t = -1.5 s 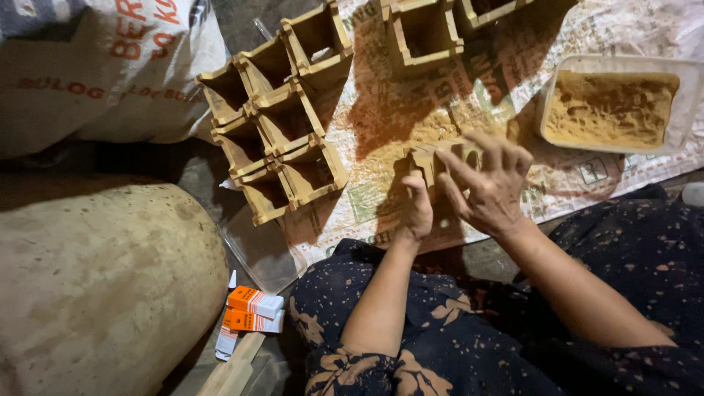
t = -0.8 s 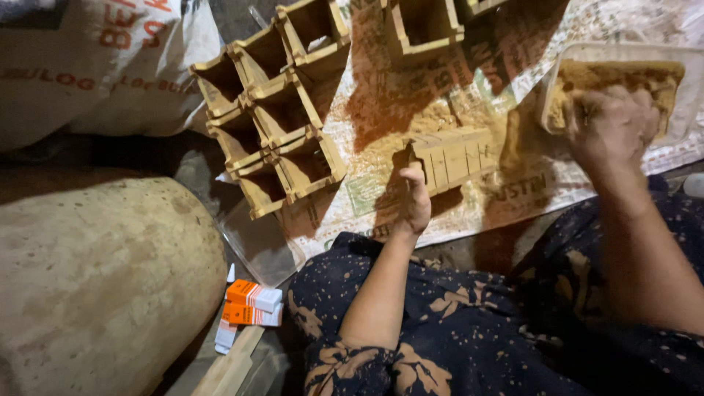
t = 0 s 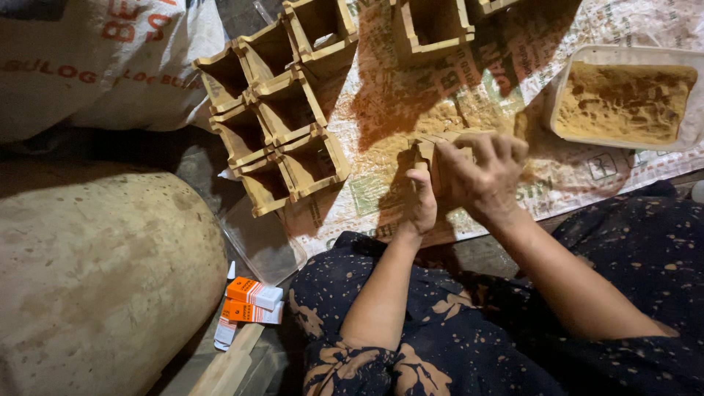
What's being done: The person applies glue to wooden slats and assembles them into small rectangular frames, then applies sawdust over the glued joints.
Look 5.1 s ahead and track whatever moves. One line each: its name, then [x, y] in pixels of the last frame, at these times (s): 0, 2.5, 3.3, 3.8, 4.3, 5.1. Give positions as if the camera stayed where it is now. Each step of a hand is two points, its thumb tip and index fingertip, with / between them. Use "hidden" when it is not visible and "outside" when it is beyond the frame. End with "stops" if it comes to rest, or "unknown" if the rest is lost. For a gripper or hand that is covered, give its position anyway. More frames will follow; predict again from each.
small white glue bottle: [699, 191] [699, 191] [699, 191] [699, 191] [699, 191] outside
left hand: [421, 168]/[426, 146] [421, 176]/[424, 155] [410, 167]/[416, 144] [417, 166]/[418, 140] [420, 167]/[425, 138] [382, 184]/[420, 177]
right hand: [447, 149]/[445, 150] [465, 141]/[471, 122] [519, 114]/[514, 131] [451, 161]/[454, 159] [447, 174]/[444, 156] [697, 214]/outside

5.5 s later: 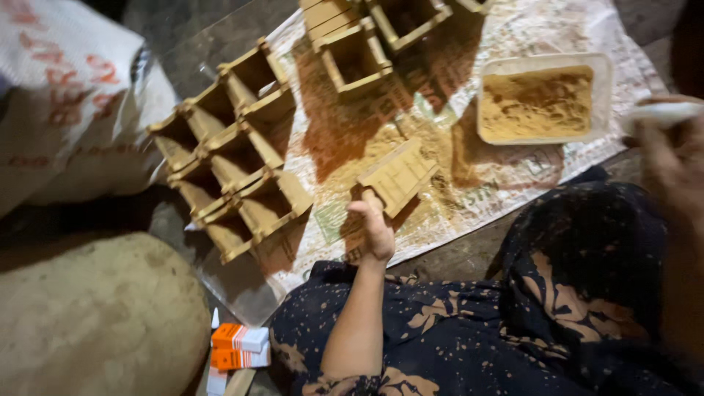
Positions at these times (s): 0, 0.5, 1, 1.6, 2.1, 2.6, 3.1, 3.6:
small white glue bottle: [663, 113] [395, 182] [383, 188] [381, 192] [382, 195] [383, 193] [393, 185] [406, 179]
left hand: [350, 204]/[387, 179] [367, 195]/[351, 189] [385, 188]/[377, 177] [381, 185]/[368, 169] [356, 188]/[382, 168] [367, 184]/[375, 161] [361, 190]/[384, 173] [357, 190]/[391, 188]
right hand: [637, 120]/[642, 105] [401, 190]/[402, 176] [393, 189]/[391, 185] [384, 196]/[385, 190] [384, 199]/[385, 194] [388, 192]/[387, 195] [398, 184]/[398, 188] [410, 180]/[408, 180]

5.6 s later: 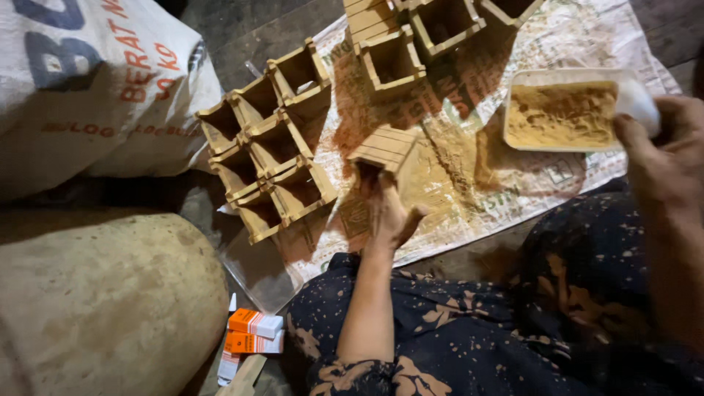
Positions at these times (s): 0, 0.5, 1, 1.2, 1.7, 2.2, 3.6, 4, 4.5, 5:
small slatted wooden frame: [384, 156] [395, 150] [410, 168] [426, 178] [433, 173] [396, 169] stops
small white glue bottle: [638, 107] [677, 187] [677, 187] [677, 187] [677, 187] [677, 187] [677, 187] hidden hidden hidden
left hand: [423, 205]/[402, 166] [416, 184]/[383, 161] [379, 167]/[379, 176] [395, 174]/[391, 181] [375, 179]/[415, 180] [368, 173]/[374, 201] [380, 170]/[382, 186] [384, 170]/[390, 181] [386, 173]/[391, 186] [380, 170]/[385, 185]

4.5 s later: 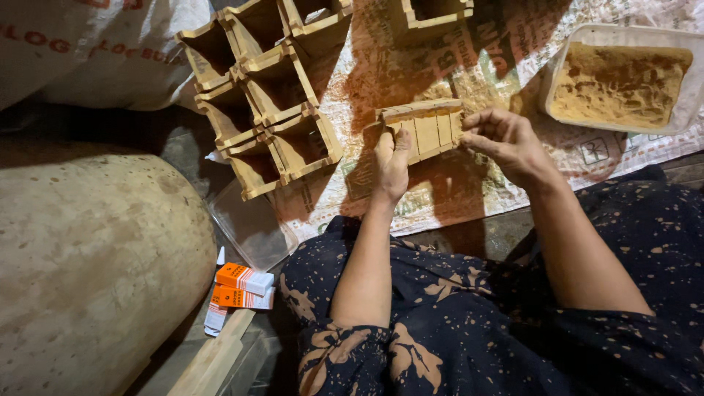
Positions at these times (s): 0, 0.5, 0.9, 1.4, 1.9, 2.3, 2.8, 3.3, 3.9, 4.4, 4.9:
left hand: [405, 135]/[407, 150] [400, 131]/[402, 149] [398, 129]/[399, 145] [396, 129]/[398, 143] [398, 132]/[400, 145] [400, 127]/[393, 147] [396, 127]/[402, 142] [400, 129]/[406, 130] [382, 132]/[403, 132] [395, 130]/[401, 149] [386, 133]/[393, 165]
right hand: [464, 141]/[470, 124] [501, 121]/[502, 118] [556, 105]/[569, 94] [468, 148]/[469, 139] [454, 140]/[460, 124] [543, 92]/[544, 87] [551, 104]/[560, 97] [450, 150]/[457, 133] [445, 138]/[464, 120] [610, 97]/[610, 99] [455, 143]/[456, 140]

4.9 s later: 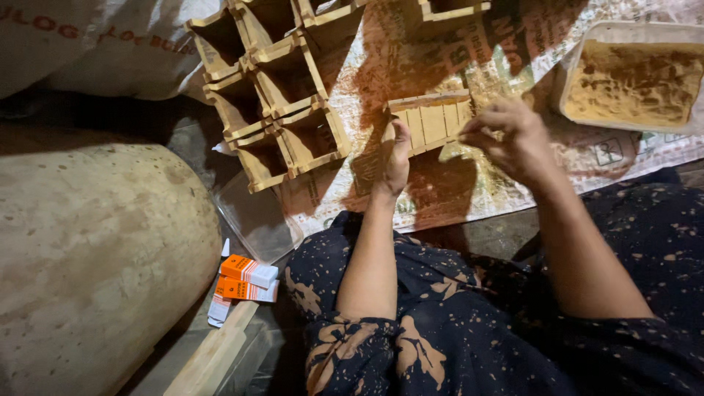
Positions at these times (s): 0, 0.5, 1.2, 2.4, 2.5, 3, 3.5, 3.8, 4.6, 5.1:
left hand: [395, 128]/[401, 160] [398, 127]/[407, 141] [407, 136]/[406, 109] [400, 131]/[406, 126] [399, 117]/[402, 108] [401, 124]/[399, 106] [394, 123]/[406, 105] [402, 124]/[400, 108] [395, 126]/[401, 113] [396, 133]/[398, 114]
right hand: [466, 139]/[467, 136] [451, 133]/[476, 111] [624, 78]/[625, 76] [417, 168]/[423, 142] [416, 169]/[421, 144] [527, 101]/[529, 117] [601, 83]/[610, 84] [464, 137]/[458, 144] [439, 157]/[420, 144] [440, 154]/[419, 144]

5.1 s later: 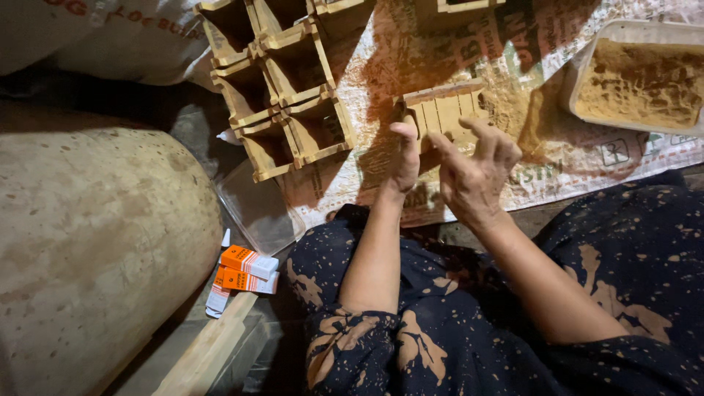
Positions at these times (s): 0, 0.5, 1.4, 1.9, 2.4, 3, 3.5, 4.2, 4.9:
left hand: [403, 126]/[405, 108] [403, 125]/[404, 107] [397, 122]/[403, 108] [414, 125]/[419, 134] [406, 131]/[414, 117] [404, 118]/[410, 138] [401, 127]/[410, 118] [409, 117]/[412, 109] [402, 115]/[409, 121]
right hand: [448, 148]/[428, 137] [470, 141]/[447, 136] [473, 143]/[450, 146] [486, 126]/[500, 117] [462, 134]/[493, 115] [609, 98]/[614, 94] [505, 127]/[508, 129] [476, 132]/[488, 118] [603, 88]/[607, 83]

